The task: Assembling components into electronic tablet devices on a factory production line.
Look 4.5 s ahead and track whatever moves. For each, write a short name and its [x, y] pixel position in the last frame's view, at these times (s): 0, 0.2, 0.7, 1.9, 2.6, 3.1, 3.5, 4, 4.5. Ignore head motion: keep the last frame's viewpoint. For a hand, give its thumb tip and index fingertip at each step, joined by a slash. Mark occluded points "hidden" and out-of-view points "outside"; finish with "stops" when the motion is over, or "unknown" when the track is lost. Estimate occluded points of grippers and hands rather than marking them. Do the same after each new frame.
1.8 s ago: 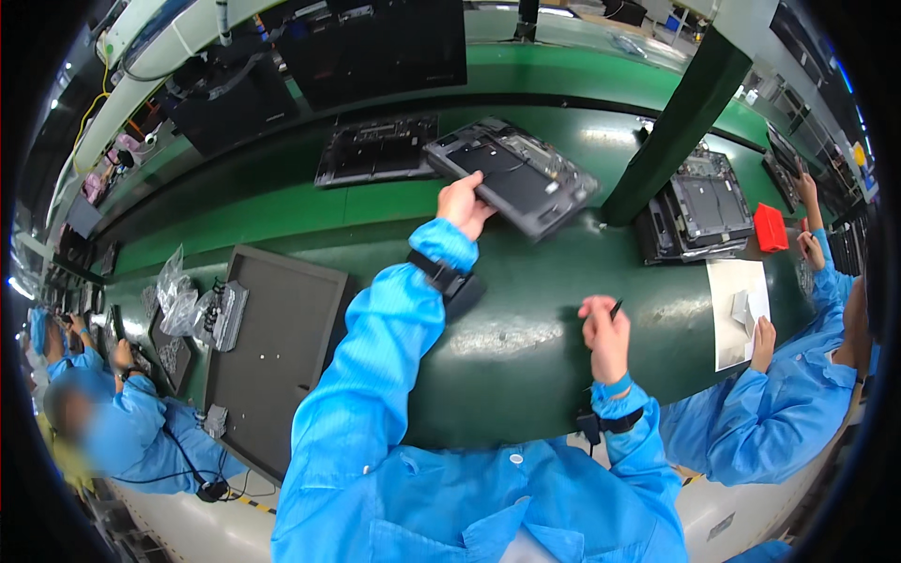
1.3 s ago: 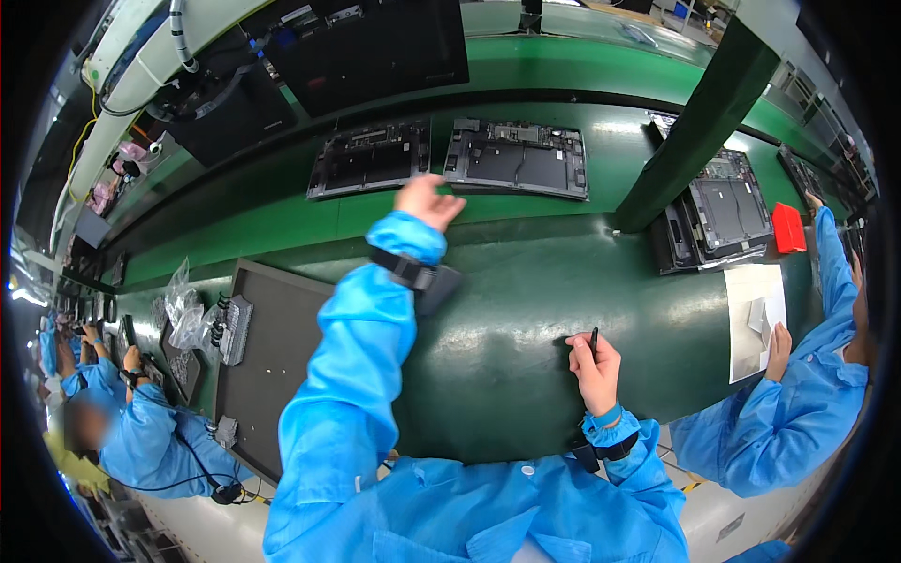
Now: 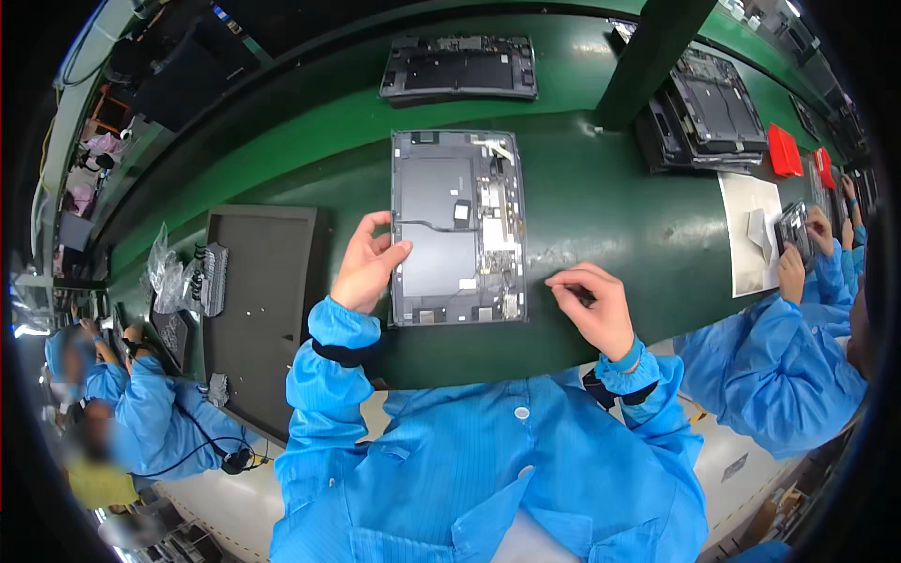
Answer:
open gray tablet chassis: [458, 228] [457, 236] [453, 246] stops
black tweezers: [577, 293] [537, 308] [508, 300] [509, 292] [513, 295] [519, 295] [549, 280] [545, 292] [523, 283]
left hand: [407, 246]/[395, 215] [398, 241]/[386, 216] [444, 272]/[444, 265] [472, 316]/[484, 299] [472, 317]/[487, 297] [471, 319]/[489, 298] [473, 316]/[496, 294] [479, 318]/[497, 289] [490, 330]/[482, 289]
right hand: [566, 283]/[560, 277] [532, 310]/[522, 296] [512, 305]/[502, 295] [509, 298]/[507, 284] [514, 301]/[508, 287] [515, 299]/[506, 285] [535, 284]/[531, 271] [534, 293]/[530, 280] [534, 289]/[528, 278]

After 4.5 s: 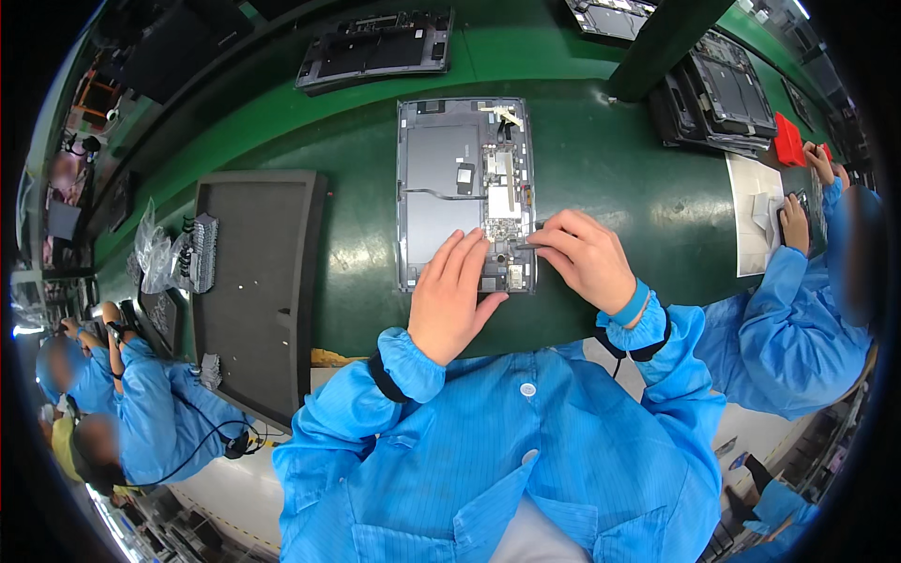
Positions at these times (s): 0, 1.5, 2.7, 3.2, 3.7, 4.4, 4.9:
black tweezers: [535, 245] [584, 213] [595, 202] [551, 146] [542, 151] [592, 159] [568, 166]
small gray speaker module with wire: hidden hidden hidden [391, 189] [452, 149] [507, 133] [509, 132]
left hand: [499, 294]/[493, 250] [284, 228]/[278, 214] [174, 268]/[169, 263] [380, 187]/[373, 156] [446, 147]/[445, 125] [499, 125]/[505, 106] [511, 185]/[512, 176]
right hand: [546, 252]/[540, 239] [563, 213]/[564, 218] [571, 201]/[570, 205] [533, 155]/[539, 146] [526, 169]/[536, 143] [577, 149]/[564, 161] [555, 166]/[551, 165]

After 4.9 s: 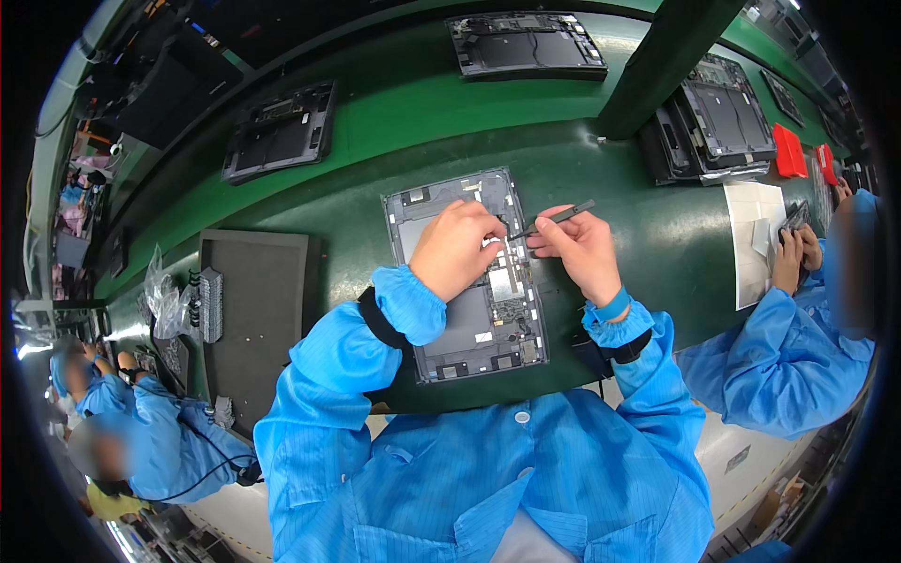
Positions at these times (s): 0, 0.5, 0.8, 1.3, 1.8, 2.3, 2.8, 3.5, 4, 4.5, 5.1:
left hand: [497, 243]/[498, 233] [504, 240]/[499, 233] [502, 237]/[498, 232] [499, 237]/[497, 228] [492, 239]/[493, 225] [492, 239]/[494, 225] [493, 238]/[495, 225] [493, 237]/[495, 225] [493, 238]/[505, 224] [499, 238]/[514, 223] [498, 242]/[515, 224]

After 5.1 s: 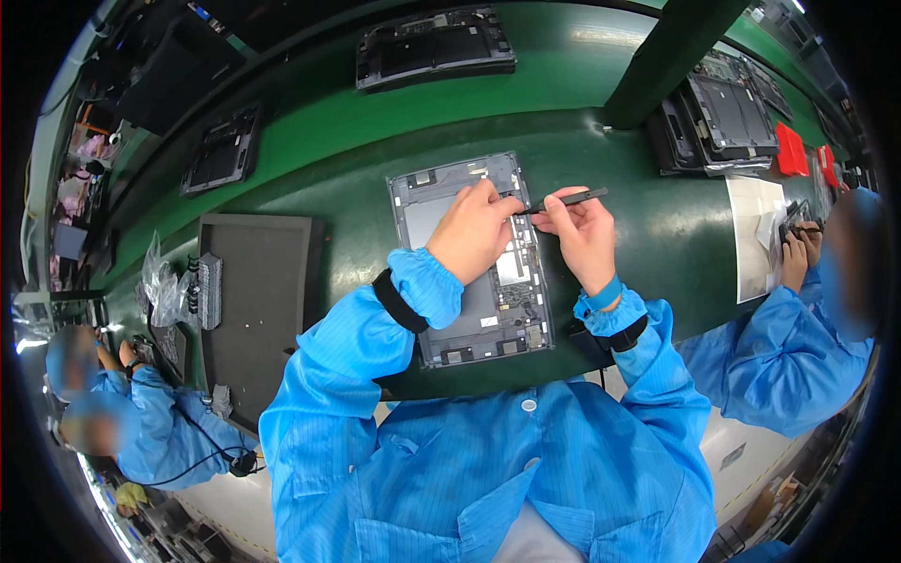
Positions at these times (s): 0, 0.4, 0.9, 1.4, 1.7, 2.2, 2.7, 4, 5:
open gray tablet chassis: [472, 260] [472, 260] [472, 260] [471, 259] [485, 178] [537, 19] [514, 38] stops
open gray tablet chassis: [434, 49] [434, 49] [434, 49] [434, 49] [434, 49] [434, 49] [434, 49] [491, 242] [473, 247]
black tweezers: [566, 201] [540, 212] [523, 213] [551, 229] [629, 206] [589, 278] [594, 280] [617, 299] [536, 310]
small gray speaker module with wire: [500, 173] [500, 173] [500, 173] [500, 173] [482, 86] [475, 32] [478, 29] hidden hidden
left hand: [503, 227]/[521, 209] [505, 226]/[517, 206] [506, 224]/[516, 206] [410, 253]/[400, 237] [402, 155]/[421, 154] [534, 37]/[533, 41] [313, 93]/[323, 105] [411, 152]/[424, 136] [418, 305]/[408, 287]
right hand: [557, 197]/[554, 195] [560, 218]/[550, 203] [546, 222]/[531, 212] [537, 230]/[534, 229] [608, 201]/[594, 193] [578, 273]/[574, 269] [582, 270]/[577, 269] [602, 289]/[599, 277] [546, 308]/[533, 300]

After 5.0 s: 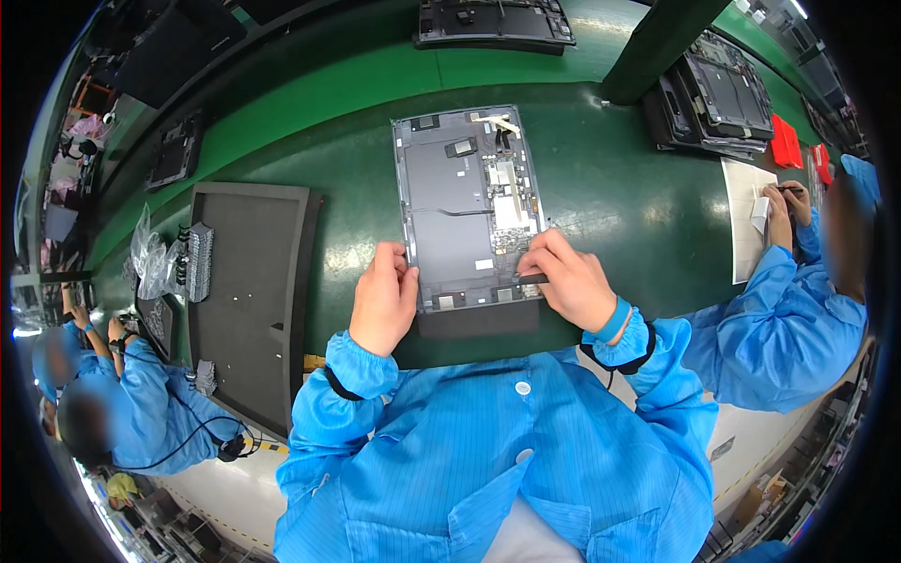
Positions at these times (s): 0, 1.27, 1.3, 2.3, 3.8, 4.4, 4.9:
open gray tablet chassis: [472, 208] [469, 209] [469, 209] [469, 209] [470, 211] [479, 232] [478, 233]
black tweezers: [534, 279] [534, 269] [534, 269] [562, 258] [567, 236] [594, 231] [589, 231]
left hand: [412, 271]/[402, 252] [501, 309]/[509, 278] [501, 309]/[509, 278] [500, 309]/[519, 267] [417, 261]/[400, 232] [285, 254]/[279, 242] [207, 223]/[202, 220]
right hand: [544, 278]/[531, 267] [530, 275]/[521, 262] [530, 274]/[521, 261] [549, 255]/[543, 242] [543, 244]/[544, 223] [569, 228]/[565, 227] [565, 227]/[562, 234]

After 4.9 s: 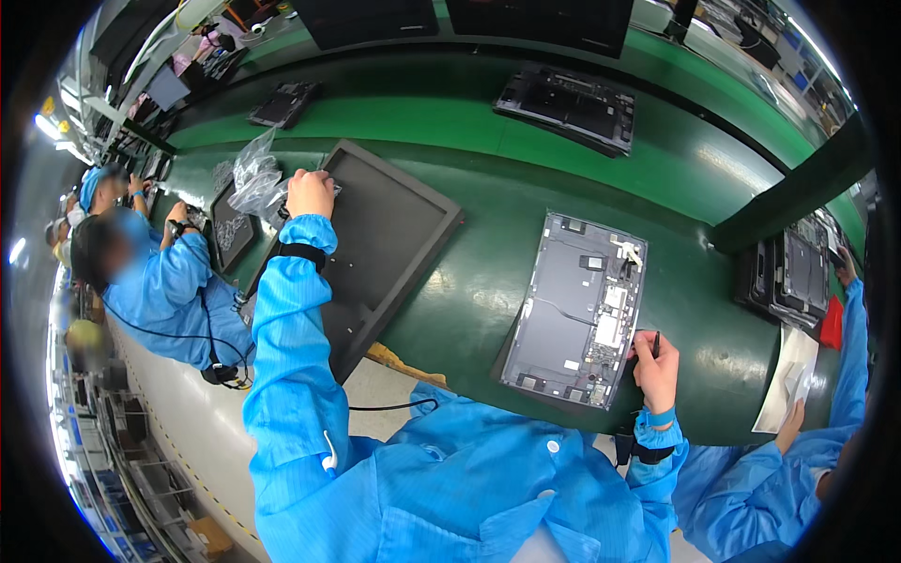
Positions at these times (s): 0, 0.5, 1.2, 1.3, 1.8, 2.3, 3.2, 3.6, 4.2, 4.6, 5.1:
black tweezers: [656, 345] [673, 320] [658, 286] [677, 292] [663, 313] [654, 308] [656, 306] stops
small gray speaker module with wire: hidden [325, 144] [607, 258] [617, 259] [626, 255] stops
left hand: [329, 179]/[324, 173] [327, 147]/[329, 134] [607, 239]/[611, 225] [621, 243]/[626, 234] [612, 281]/[617, 278] [607, 301]/[609, 294] [612, 298]/[612, 293] [611, 297]/[613, 288] [610, 298]/[613, 287] [610, 298]/[615, 288] [609, 299]/[627, 286]
right hand: [639, 333]/[633, 339] [656, 307]/[652, 308] [644, 282]/[645, 277] [666, 282]/[653, 283] [653, 305]/[650, 300] [646, 301]/[644, 297] [649, 300]/[645, 296] stops

